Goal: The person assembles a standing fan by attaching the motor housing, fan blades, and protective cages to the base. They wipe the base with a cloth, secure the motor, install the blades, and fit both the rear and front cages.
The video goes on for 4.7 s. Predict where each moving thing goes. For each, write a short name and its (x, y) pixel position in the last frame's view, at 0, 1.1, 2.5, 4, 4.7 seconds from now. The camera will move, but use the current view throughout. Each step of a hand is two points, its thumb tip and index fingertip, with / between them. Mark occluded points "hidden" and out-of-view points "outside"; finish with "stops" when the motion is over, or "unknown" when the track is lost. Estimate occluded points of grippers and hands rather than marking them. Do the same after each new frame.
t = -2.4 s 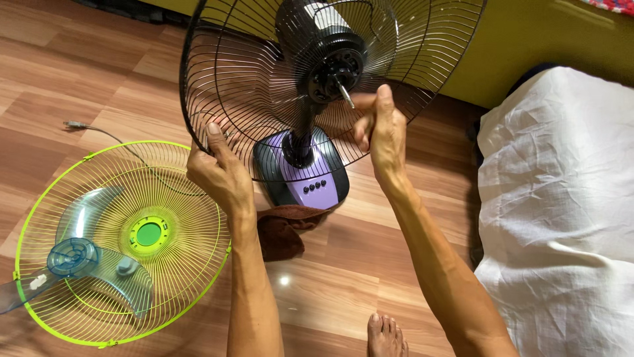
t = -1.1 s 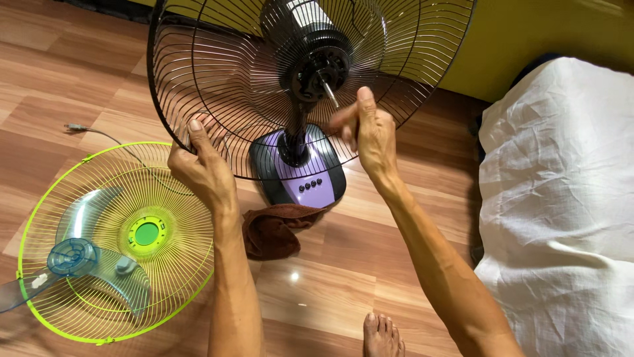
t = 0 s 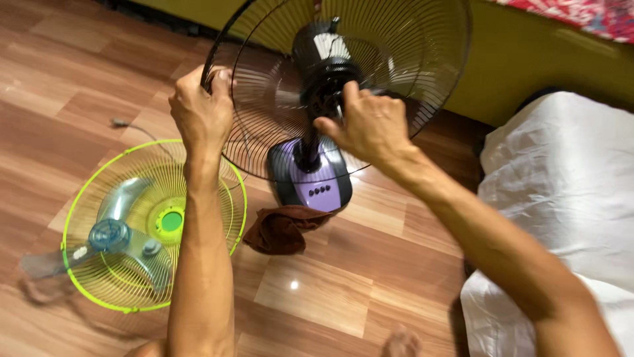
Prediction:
black cage locking ring: (335, 96) (331, 105) (340, 98) (343, 106) (348, 105)
left hand: (220, 71)/(229, 73) (225, 138)/(227, 151) (228, 134)/(217, 127) (225, 145)/(202, 123) (228, 147)/(215, 130)
right hand: (321, 120)/(355, 110) (328, 112)/(358, 116) (334, 103)/(359, 109) (348, 95)/(329, 126) (346, 101)/(356, 130)

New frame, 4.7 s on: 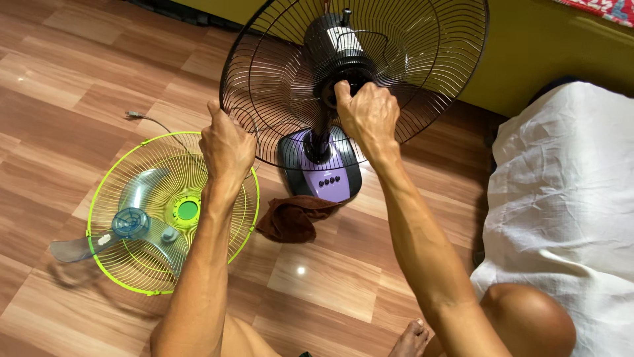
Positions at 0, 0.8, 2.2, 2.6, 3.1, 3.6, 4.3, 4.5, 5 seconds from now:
translucent blue fan blade: (130, 223) (130, 223) (123, 225) (169, 243) (230, 231) (298, 216) (368, 168) (365, 171) (375, 140)
left hand: (233, 128)/(220, 111) (227, 156)/(205, 133) (135, 239)/(65, 186) (164, 247)/(156, 226) (211, 252)/(212, 223) (295, 240)/(268, 251) (371, 159)/(361, 145) (367, 150)/(358, 154) (354, 101)/(362, 108)
right hand: (349, 83)/(358, 112) (336, 136)/(313, 149) (158, 208)/(163, 209) (210, 196)/(212, 207) (244, 224)/(239, 231) (294, 211)/(291, 217) (390, 166)/(369, 157) (377, 181)/(364, 150) (384, 141)/(373, 140)

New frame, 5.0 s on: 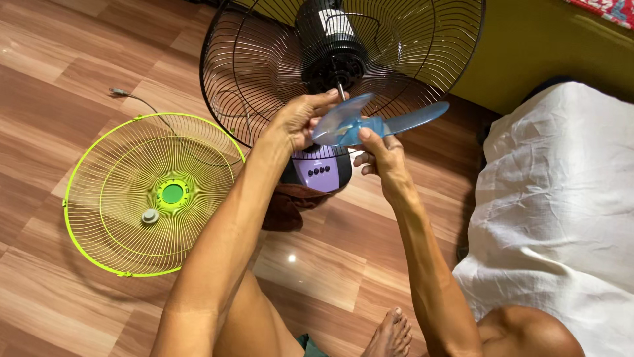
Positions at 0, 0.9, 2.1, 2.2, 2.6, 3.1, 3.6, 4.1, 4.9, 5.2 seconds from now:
translucent blue fan blade: (359, 130) (351, 122) (340, 106) (340, 106) (340, 106) (340, 106) (340, 106) (340, 106) (356, 99) (356, 99)
small whitish blade cap nut: (150, 216) (150, 216) (150, 216) (150, 216) (159, 213) (169, 209) (222, 183) (318, 136) (357, 119) (356, 118)
left hand: (338, 88)/(347, 96) (343, 89)/(344, 97) (235, 138)/(207, 123) (234, 156)/(222, 145) (163, 191)/(142, 189) (111, 212)/(103, 211) (126, 168)/(111, 158) (257, 96)/(248, 104) (339, 105)/(331, 91) (340, 105)/(335, 93)
right hand: (367, 131)/(359, 131) (349, 121)/(357, 124) (318, 141)/(328, 153) (283, 155)/(297, 161) (200, 201)/(205, 192) (192, 209)/(169, 199) (178, 208)/(186, 194) (318, 138)/(330, 126) (349, 122)/(364, 121) (352, 123)/(361, 118)

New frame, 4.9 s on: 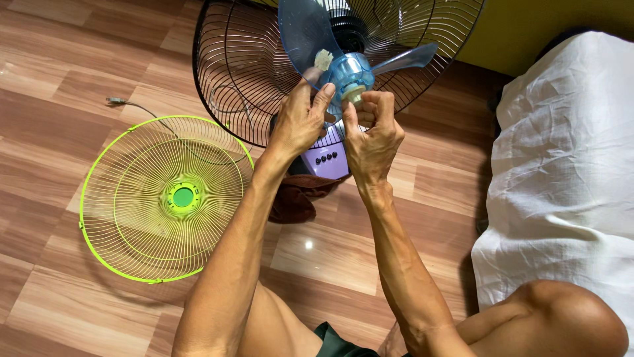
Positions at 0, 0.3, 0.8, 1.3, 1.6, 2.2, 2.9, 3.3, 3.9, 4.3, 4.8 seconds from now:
left hand: (332, 85)/(323, 71) (333, 84)/(328, 73) (333, 84)/(324, 59) (331, 87)/(330, 68) (329, 88)/(330, 69) (328, 88)/(323, 67) (329, 91)/(322, 67) (329, 87)/(323, 69) (330, 85)/(318, 54) (334, 107)/(337, 75) (348, 100)/(335, 55)
right hand: (345, 102)/(361, 99) (348, 103)/(357, 97) (347, 105)/(361, 98) (350, 96)/(360, 100) (345, 102)/(356, 93) (350, 95)/(364, 100) (350, 99)/(362, 106) (356, 95)/(364, 106) (343, 103)/(354, 111) (362, 98)/(357, 117) (356, 85)/(364, 100)

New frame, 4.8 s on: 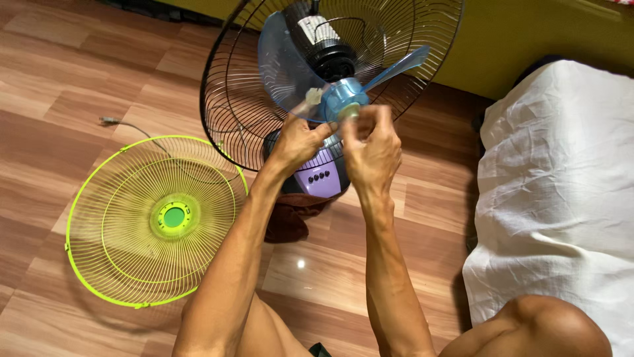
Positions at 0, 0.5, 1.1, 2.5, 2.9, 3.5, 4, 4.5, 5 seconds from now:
lime green front fan cage: (158, 220) (158, 220) (158, 220) (158, 220) (158, 220) (158, 220) (194, 200) (150, 196) (116, 247)
small whitish blade cap nut: (349, 112) (351, 110) (345, 115) (342, 114) (340, 134) stops
left hand: (343, 120)/(332, 79) (337, 123)/(326, 84) (333, 127)/(325, 90) (332, 123)/(325, 87) (307, 116)/(300, 100) (139, 218)/(132, 218) (160, 242)/(151, 241) (186, 227)/(185, 232) outside/(27, 263)
right hand: (351, 107)/(359, 121) (355, 109)/(366, 116) (354, 116)/(356, 129) (348, 106)/(345, 124) (316, 142)/(316, 159) (204, 233)/(211, 229) (263, 184)/(271, 178) (212, 174)/(214, 180) (241, 158)/(249, 157)

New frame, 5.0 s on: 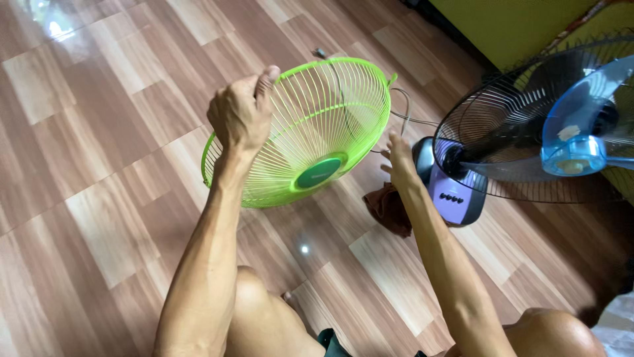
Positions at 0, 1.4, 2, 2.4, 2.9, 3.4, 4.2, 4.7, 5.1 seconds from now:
lime green front fan cage: (299, 134) (358, 159) (423, 148) (477, 151) (606, 119) (596, 96) (551, 105) (567, 109) (566, 103)
left hand: (270, 71)/(260, 107) (366, 96)/(348, 62) (314, 50)/(304, 100) (370, 59)/(361, 88) (443, 50)/(431, 85) (433, 56)/(428, 91) (440, 53)/(422, 74) (436, 54)/(418, 66) (430, 63)/(423, 63)
right hand: (393, 133)/(394, 137) (426, 68)/(389, 122) (578, 119)/(542, 133) (626, 187)/(583, 179) outside outside (629, 193)/(595, 202) outside outside

